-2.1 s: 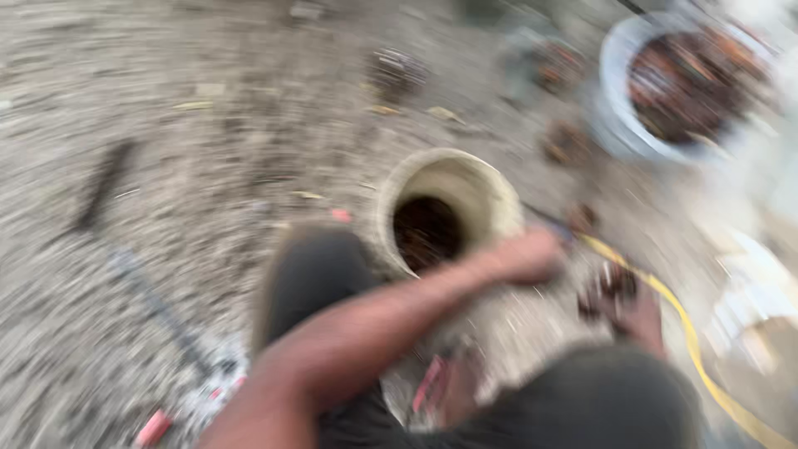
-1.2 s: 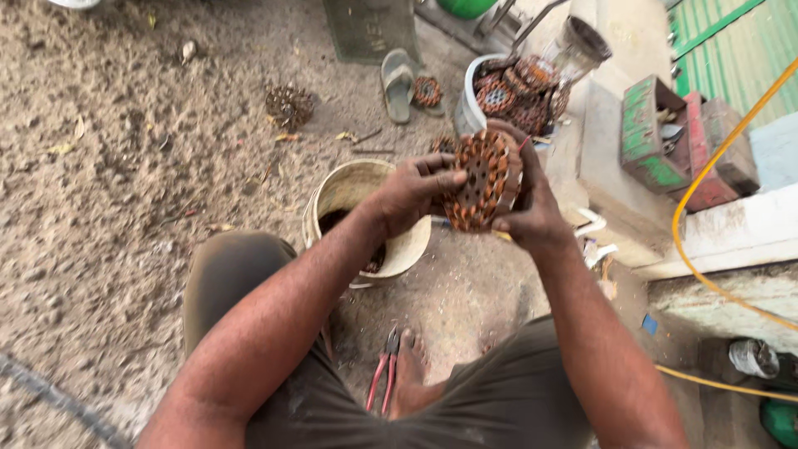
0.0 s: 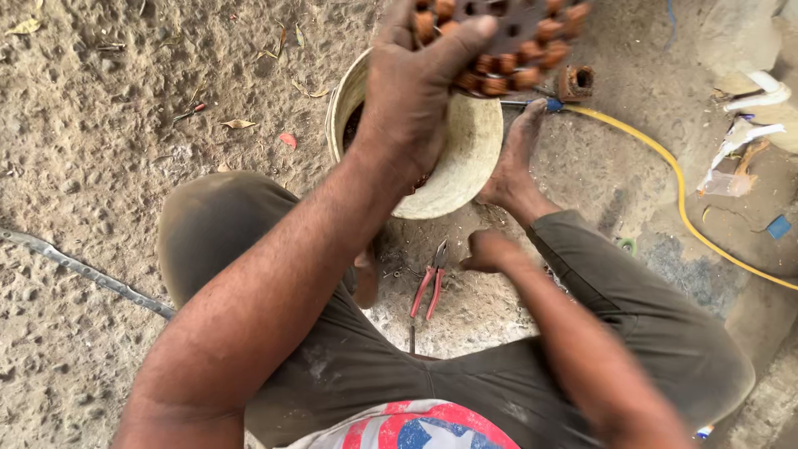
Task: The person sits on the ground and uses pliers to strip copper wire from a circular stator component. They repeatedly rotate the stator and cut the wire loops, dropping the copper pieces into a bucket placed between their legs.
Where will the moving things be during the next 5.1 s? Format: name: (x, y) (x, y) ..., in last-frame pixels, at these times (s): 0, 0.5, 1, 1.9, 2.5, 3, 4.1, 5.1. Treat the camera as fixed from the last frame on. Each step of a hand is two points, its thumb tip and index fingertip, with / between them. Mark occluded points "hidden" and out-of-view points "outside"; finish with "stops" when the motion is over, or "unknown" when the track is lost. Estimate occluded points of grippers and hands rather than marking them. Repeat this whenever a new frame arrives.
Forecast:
large copper-wound stator disc: (499, 37) (515, 44) (488, 29) (476, 75) (491, 90) (483, 89) (464, 75) (447, 79)
red-handled pliers: (433, 277) hidden hidden (510, 188) (516, 210) (496, 170) (503, 183) (473, 172)
left hand: (486, 33)/outside (518, 30)/(495, 15) (494, 8)/outside (473, 72)/(451, 40) (488, 104)/(468, 27) (486, 102)/(473, 71) (469, 94)/(459, 63) (450, 77)/(430, 62)

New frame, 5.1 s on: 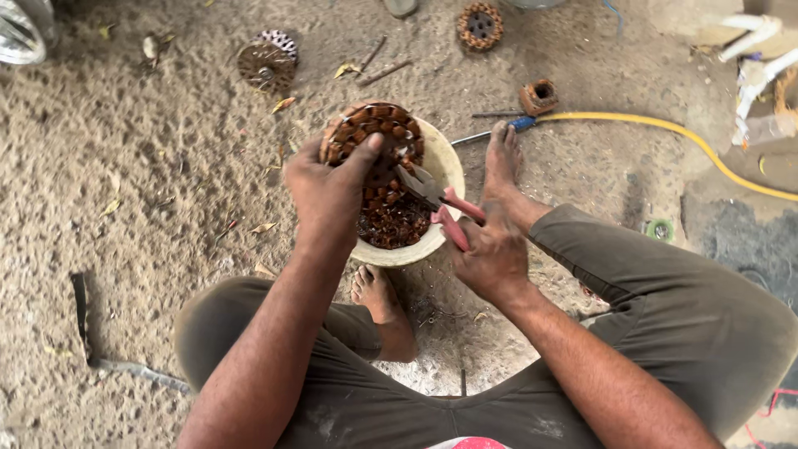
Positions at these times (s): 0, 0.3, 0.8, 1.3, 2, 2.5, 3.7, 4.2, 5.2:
large copper-wound stator disc: (373, 143) (346, 144) (357, 148) (388, 147) (383, 148) (406, 149) (400, 155) (406, 152) (370, 147)
red-handled pliers: (443, 206) (437, 224) (433, 226) (454, 212) (457, 220) (453, 215) (451, 239) (456, 205) (448, 210)
left hand: (370, 142)/(359, 135) (340, 126)/(331, 122) (363, 139)/(349, 123) (388, 157)/(376, 133) (391, 173)/(367, 156) (409, 163)/(395, 138) (408, 176)/(396, 146) (414, 147)/(399, 132) (378, 137)/(358, 121)
right hand: (443, 231)/(448, 218) (431, 257)/(437, 259) (450, 281)/(425, 267) (488, 278)/(446, 254) (490, 267)/(458, 273) (435, 261)/(447, 272) (478, 288)/(453, 302) (441, 238)/(454, 248) (441, 266)/(424, 256)

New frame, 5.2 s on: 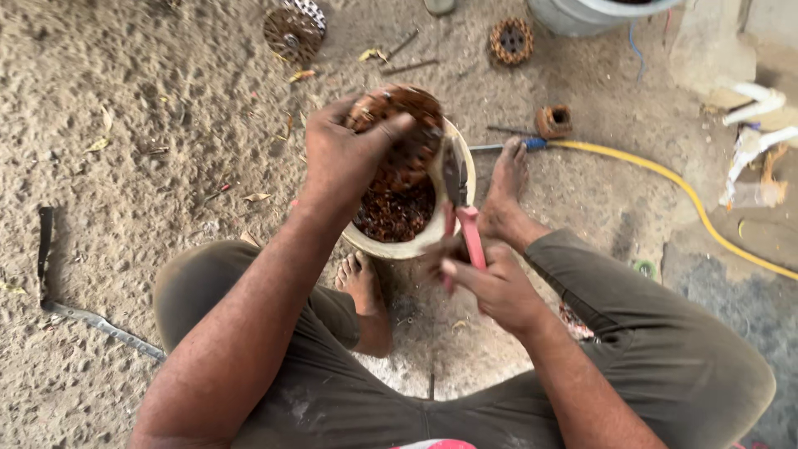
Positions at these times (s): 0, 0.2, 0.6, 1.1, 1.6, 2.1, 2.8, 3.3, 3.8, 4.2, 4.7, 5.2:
large copper-wound stator disc: (395, 133) (384, 143) (402, 148) (410, 145) (410, 158) (436, 131) (469, 169) (428, 145) (421, 143) (418, 135) (422, 141) (430, 145)
red-handled pliers: (459, 212) (473, 205) (465, 193) (446, 213) (459, 240) (474, 215) (515, 215) (495, 209) (480, 222) (473, 224) (477, 235) (461, 239)
left hand: (406, 124)/(388, 105) (397, 126)/(384, 113) (415, 146)/(394, 137) (422, 148)/(405, 139) (402, 141)/(406, 121) (431, 160)/(421, 126) (462, 192)/(466, 180) (419, 150)/(411, 128) (410, 146)/(405, 121) (400, 144)/(399, 98) (399, 158)/(403, 113) (424, 156)/(417, 125)
right hand: (443, 266)/(426, 253) (460, 241)/(464, 215) (470, 237)/(477, 204) (452, 263)/(447, 247) (454, 326)/(453, 319) (462, 274)/(458, 270) (492, 256)/(479, 239) (479, 263)/(468, 247) (484, 282)/(455, 255) (491, 285)/(451, 267) (509, 287)/(485, 306) (436, 291)/(450, 314)

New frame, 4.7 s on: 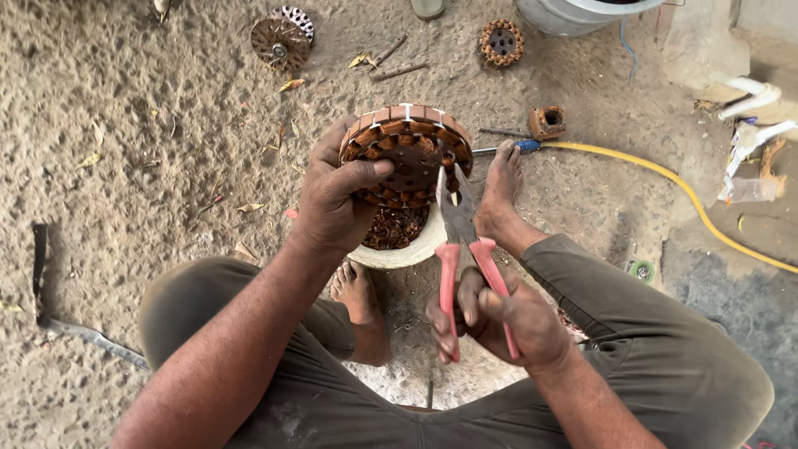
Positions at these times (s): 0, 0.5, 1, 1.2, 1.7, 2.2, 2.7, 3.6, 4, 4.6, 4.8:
large copper-wound stator disc: (405, 152) (414, 156) (411, 155) (393, 150) (385, 166) (393, 167) (408, 161) (375, 149) (380, 160) (394, 157) (397, 163)
red-handled pliers: (463, 247) (450, 249) (444, 217) (441, 218) (457, 204) (456, 208) (447, 238) (417, 253) (426, 244) (454, 215) (456, 215)
left hand: (382, 171)/(385, 124) (408, 167)/(402, 135) (414, 164)/(401, 144) (397, 154)/(382, 133) (392, 159)/(377, 147) (401, 162)/(375, 151) (416, 173)/(401, 154) (374, 135)/(364, 129) (384, 147)/(372, 137) (400, 154)/(386, 143) (401, 168)/(390, 157)
right hand: (495, 300)/(473, 319) (425, 302)/(441, 325) (424, 243)/(438, 222) (429, 255)/(434, 239) (457, 245)/(466, 200) (457, 246)/(464, 200) (448, 295)/(437, 290) (418, 305)/(410, 295) (429, 295)/(408, 272) (451, 264)/(463, 226) (451, 267)/(466, 225)

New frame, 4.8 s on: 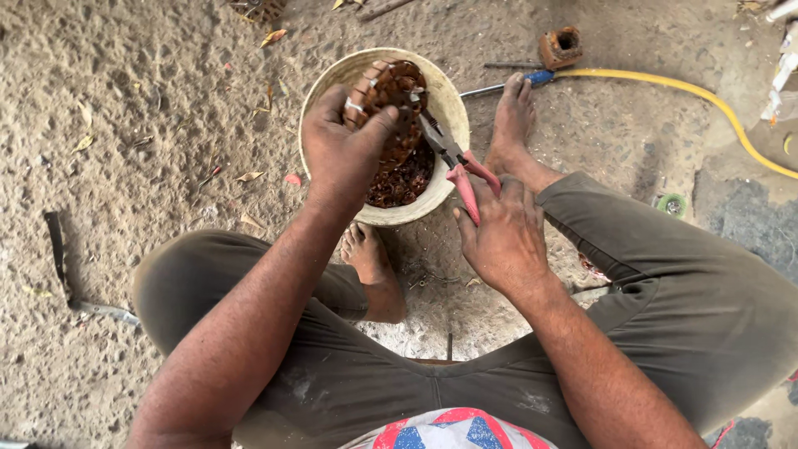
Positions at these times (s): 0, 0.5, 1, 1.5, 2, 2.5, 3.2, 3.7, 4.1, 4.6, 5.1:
large copper-wound stator disc: (387, 107) (397, 94) (358, 98) (377, 96) (390, 108) (363, 108) (363, 107) (375, 97) (362, 85) (384, 95) (391, 95)
red-handled pliers: (459, 162) (459, 166) (446, 190) (461, 174) (442, 187) (454, 164) (435, 234) (461, 187) (425, 199) (432, 195) (439, 212)
left hand: (391, 114)/(378, 101) (398, 115)/(379, 115) (344, 92)/(341, 83) (392, 116)/(372, 104) (400, 109)/(377, 114) (353, 76)/(347, 87) (350, 92)/(362, 73) (363, 70)/(362, 66) (339, 62)/(341, 54) (336, 78)/(355, 53) (350, 91)/(372, 46)
right hand: (458, 218)/(471, 172) (448, 219)/(456, 195) (445, 257)/(432, 253) (462, 225)/(460, 189) (439, 238)/(446, 226) (455, 200)/(460, 164) (441, 317)/(427, 314) (447, 258)/(436, 254) (431, 255)/(409, 226) (448, 259)/(401, 234) (457, 262)/(447, 302)

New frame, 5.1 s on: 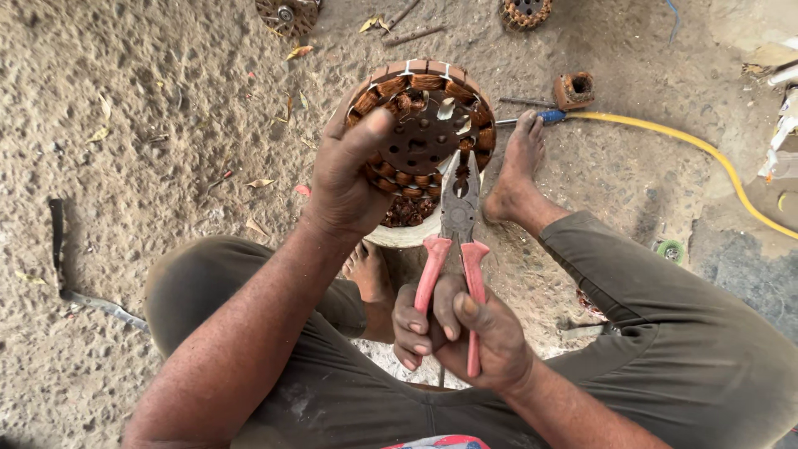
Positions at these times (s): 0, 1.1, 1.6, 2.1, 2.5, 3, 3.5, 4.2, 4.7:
large copper-wound stator disc: (421, 128) (395, 120) (410, 119) (414, 120) (396, 104) (409, 117) (422, 121) (413, 101) (378, 104)
red-handled pliers: (456, 244) (471, 197) (462, 200) (444, 239) (433, 236) (445, 230) (461, 252) (447, 206) (453, 209)
left hand: (385, 123)/(407, 80) (397, 121)/(388, 105) (416, 130)/(405, 118) (394, 117)/(398, 97) (383, 100)/(375, 81) (387, 114)/(390, 87) (410, 141)/(412, 95) (419, 128)/(404, 110) (367, 97)/(362, 82)
right hand: (471, 296)/(457, 334) (466, 243)/(475, 211) (455, 241)/(449, 223) (441, 336)/(426, 330) (432, 286)/(413, 262) (458, 314)/(410, 268) (483, 313)/(465, 349) (427, 230)/(439, 220) (424, 250)/(420, 262)

